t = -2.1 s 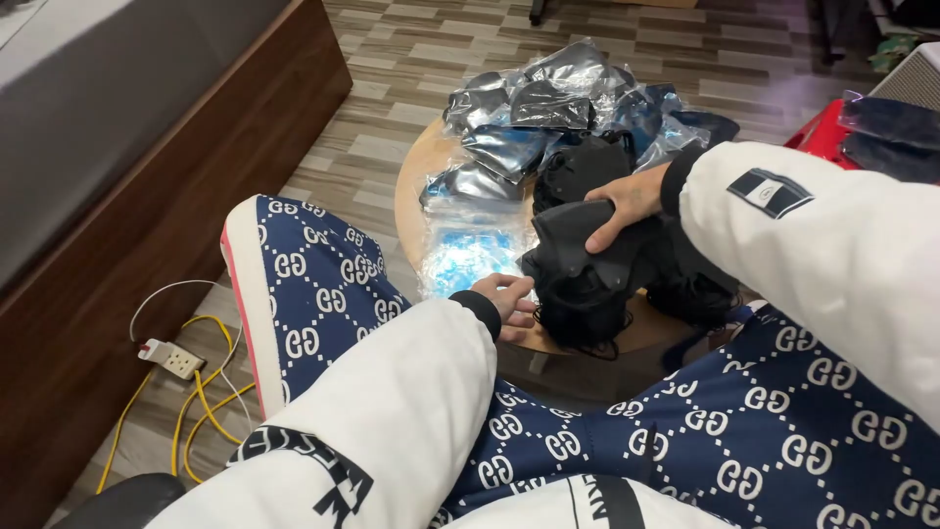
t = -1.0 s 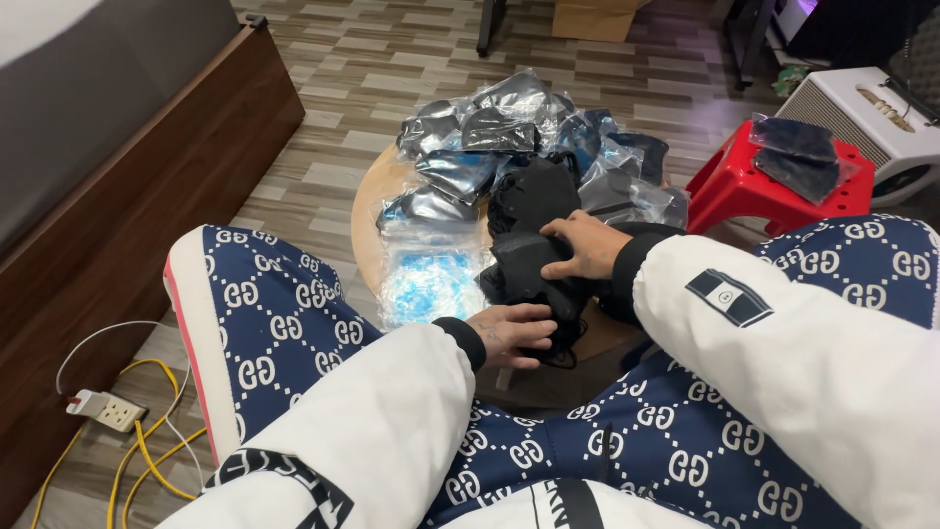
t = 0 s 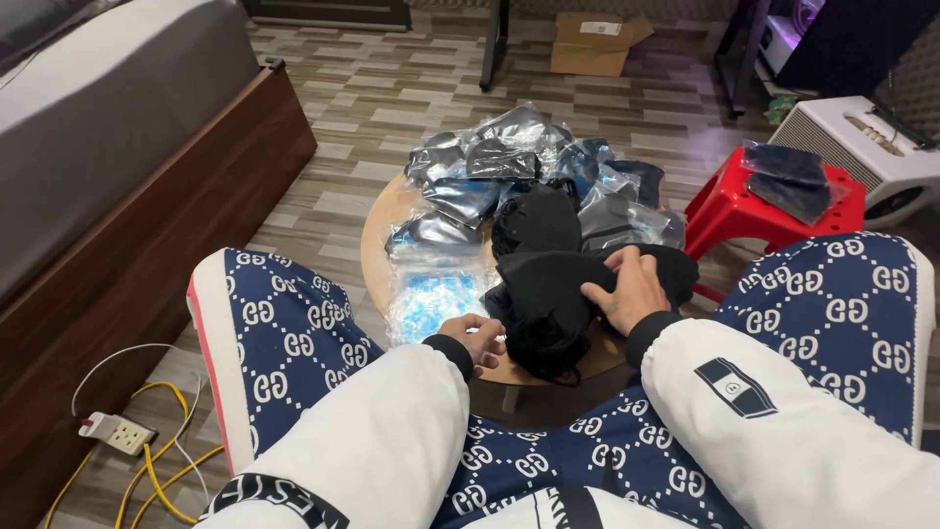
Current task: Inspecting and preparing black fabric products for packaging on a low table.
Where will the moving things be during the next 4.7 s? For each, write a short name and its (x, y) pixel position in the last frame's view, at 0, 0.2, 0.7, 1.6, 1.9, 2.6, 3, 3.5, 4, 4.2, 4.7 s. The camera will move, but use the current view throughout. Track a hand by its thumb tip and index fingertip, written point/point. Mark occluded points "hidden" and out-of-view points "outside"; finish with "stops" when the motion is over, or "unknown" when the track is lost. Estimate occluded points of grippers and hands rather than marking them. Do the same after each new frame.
black fabric mask: (552, 291) (556, 288) (515, 319) (502, 320) (502, 325) (479, 301) hidden hidden hidden hidden hidden
black fabric mask: hidden hidden (545, 280) (545, 280) (556, 296) (554, 320) (521, 314) (528, 326) (534, 322) (536, 326) (493, 324)
left hand: (495, 324)/(498, 333) (492, 318)/(495, 323) (523, 300)/(498, 308) (498, 304)/(484, 312) (501, 308)/(485, 314) (483, 290)/(470, 301) (485, 277)/(488, 298) (520, 274)/(499, 301) (476, 262)/(497, 259) (479, 264)/(502, 264) (467, 299)/(460, 313)
right hand: (587, 289)/(613, 268) (601, 280)/(613, 272) (553, 306)/(550, 299) (577, 305)/(603, 277) (590, 291)/(610, 280) (589, 289)/(585, 284) (562, 292)/(563, 279) (555, 286)/(550, 298) (553, 295)/(541, 305) (552, 299)/(539, 307) (568, 295)/(572, 292)

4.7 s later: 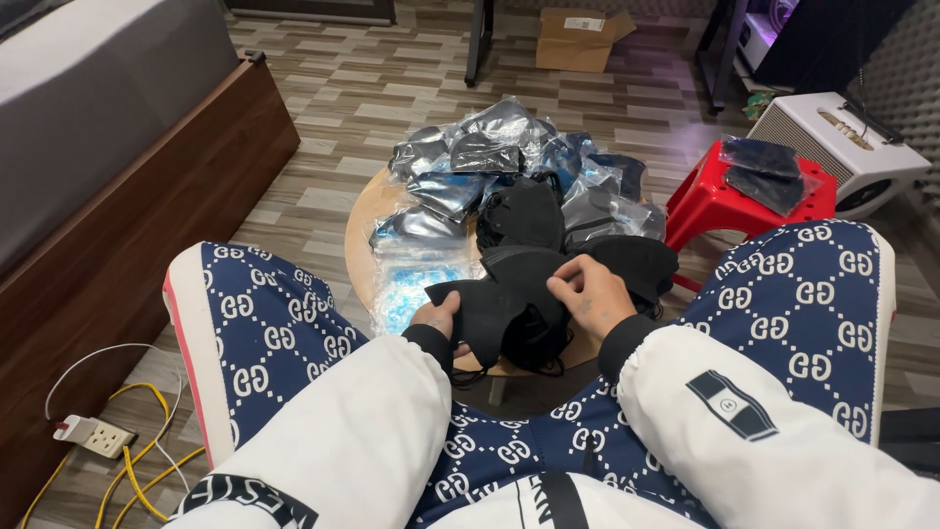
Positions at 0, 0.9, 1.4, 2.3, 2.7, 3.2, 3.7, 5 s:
black fabric mask: (479, 313) (485, 313) (464, 296) hidden hidden hidden hidden hidden
black fabric mask: (529, 273) (543, 275) (537, 298) (510, 312) (517, 301) (515, 306) (483, 309) (462, 300)
black fabric mask: hidden hidden hidden hidden hidden hidden (528, 269) (549, 274)
left hand: (455, 291)/(449, 305) (470, 292)/(461, 306) (455, 278)/(446, 294) (499, 252)/(489, 285) (473, 253)/(487, 245) (470, 254)/(494, 249) (465, 290)/(456, 297) (441, 288)/(431, 297)
right hand: (554, 285)/(559, 282) (578, 266)/(595, 259) (572, 267)/(568, 265) (548, 293)/(544, 303) (544, 285)/(536, 292) (537, 284)/(530, 294) (553, 286)/(556, 281) (596, 254)/(595, 248)

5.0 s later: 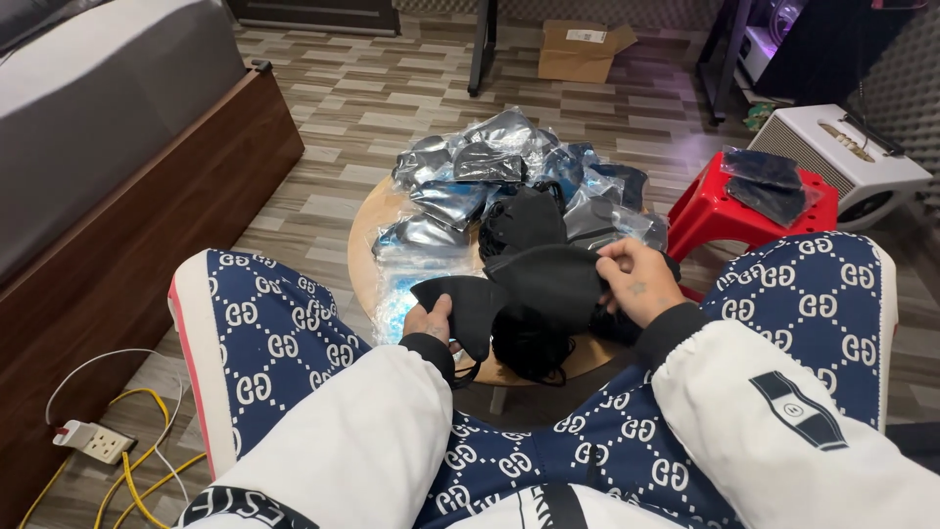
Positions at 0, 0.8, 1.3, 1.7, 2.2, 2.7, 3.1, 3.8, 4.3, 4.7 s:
black fabric mask: (552, 284) (509, 317) (513, 321) (515, 310) (516, 320) (484, 311) (489, 316) (488, 320) (484, 318) hidden
black fabric mask: hidden hidden hidden hidden hidden (532, 281) (532, 281) (542, 285) (564, 277) (510, 320)
left hand: (444, 296)/(433, 305) (505, 290)/(497, 303) (497, 283)/(484, 304) (465, 263)/(487, 258) (506, 288)/(502, 295) (465, 290)/(447, 304) (467, 295)/(458, 306) (467, 297)/(455, 310) (464, 295)/(454, 308) (484, 289)/(472, 301)
right hand: (599, 264)/(599, 258) (549, 305)/(545, 313) (541, 296)/(537, 304) (542, 287)/(534, 304) (536, 296)/(531, 306) (558, 292)/(564, 278) (553, 305)/(570, 267) (574, 287)/(588, 270) (603, 258)/(603, 252) (552, 309)/(546, 303)

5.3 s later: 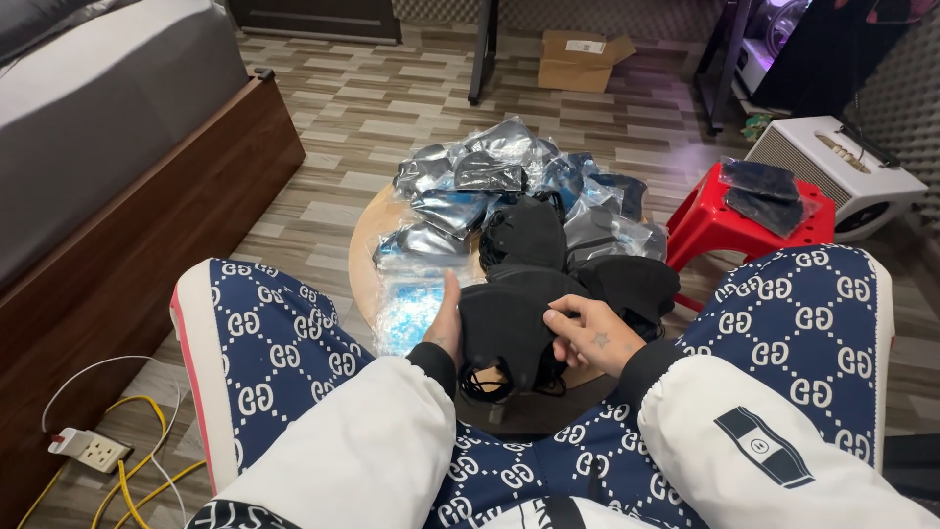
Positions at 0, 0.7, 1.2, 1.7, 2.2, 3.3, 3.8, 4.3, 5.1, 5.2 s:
black fabric mask: (508, 328) (510, 319) (507, 327) (489, 321) (489, 324) hidden hidden hidden hidden hidden
black fabric mask: hidden hidden hidden (535, 284) (541, 291) (513, 323) (512, 328) (513, 313) (489, 318) (489, 317)
left hand: (457, 252)/(478, 293) (457, 265)/(479, 262) (495, 299)/(483, 310) (469, 298)/(458, 309) (474, 300)/(461, 310) (501, 301)/(488, 307) (490, 283)/(475, 306) (463, 268)/(477, 258) (467, 301)/(461, 311) (470, 299)/(462, 310)
right hand: (550, 317)/(549, 312) (537, 295)/(528, 304) (533, 292)/(530, 306) (555, 309)/(572, 274) (569, 291)/(583, 273) (545, 302)/(547, 297) (540, 303)/(544, 297) (541, 292)/(532, 308) (551, 299)/(552, 299) (558, 297)/(561, 292)

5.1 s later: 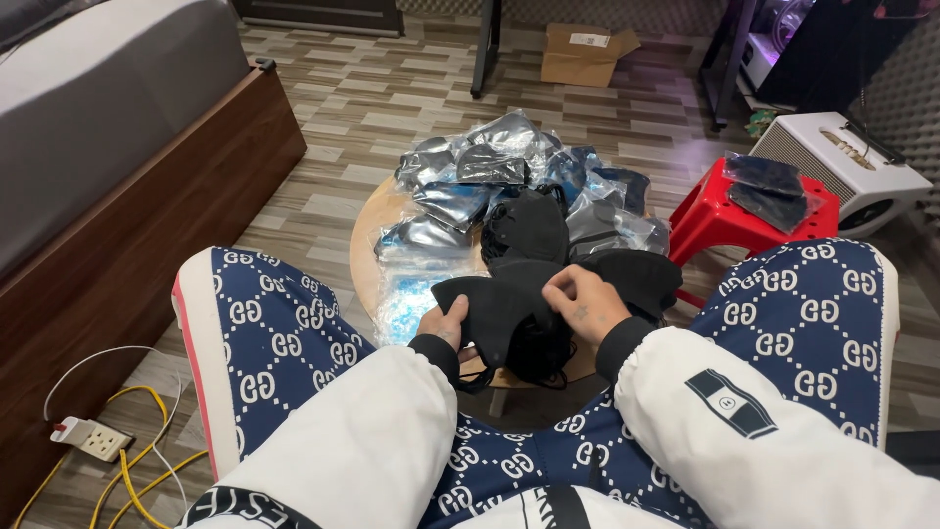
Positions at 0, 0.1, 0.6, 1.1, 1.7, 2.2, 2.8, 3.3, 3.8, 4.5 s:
black fabric mask: (529, 279) (529, 279) (529, 279) (537, 286) (534, 295) (508, 311) (511, 315) (514, 308) (512, 313) (497, 313)
left hand: (465, 294)/(458, 305) (467, 292)/(459, 304) (470, 293)/(461, 304) (472, 292)/(462, 303) (460, 285)/(454, 293) (499, 292)/(494, 296) (489, 278)/(484, 294) (465, 260)/(484, 251) (494, 286)/(485, 290) (479, 292)/(466, 298)
right hand: (549, 293)/(550, 293) (556, 291)/(559, 286) (559, 302)/(576, 268) (572, 279)/(580, 268) (567, 272)/(563, 265) (538, 291)/(543, 287) (535, 286)/(536, 291) (535, 279)/(527, 294) (530, 280)/(529, 287) (555, 301)/(572, 264)

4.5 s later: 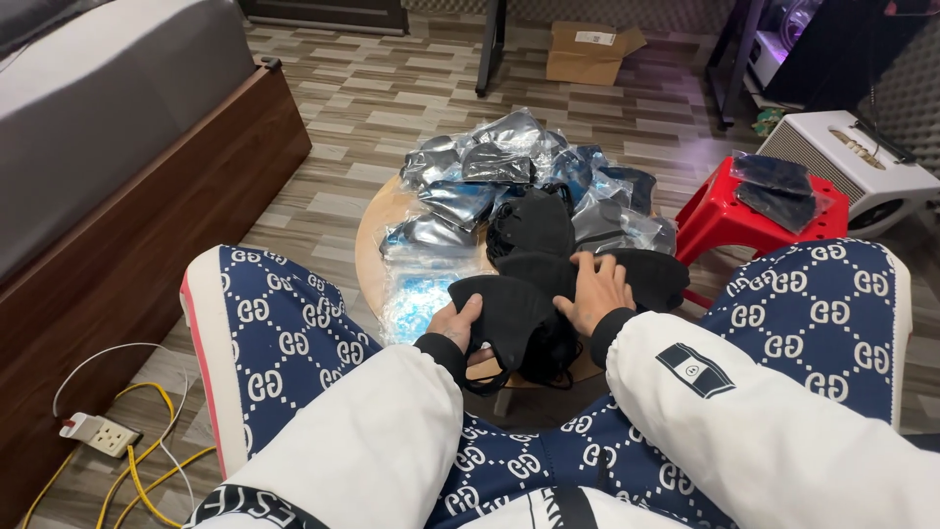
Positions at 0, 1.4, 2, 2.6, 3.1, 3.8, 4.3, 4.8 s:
black fabric mask: (543, 275) (510, 313) (514, 325) (514, 315) (515, 315) (499, 318) stops
left hand: (482, 292)/(470, 297) (495, 289)/(490, 291) (500, 286)/(486, 303) (470, 269)/(492, 257) (470, 266)/(496, 262) (481, 299)/(471, 307) (490, 300)/(479, 308) (493, 297)/(481, 306)
right hand: (559, 301)/(576, 264) (545, 300)/(551, 293) (545, 306)/(555, 297) (543, 294)/(532, 297) (537, 292)/(529, 302) (557, 296)/(562, 281) (558, 299)/(575, 268) (571, 283)/(581, 268)

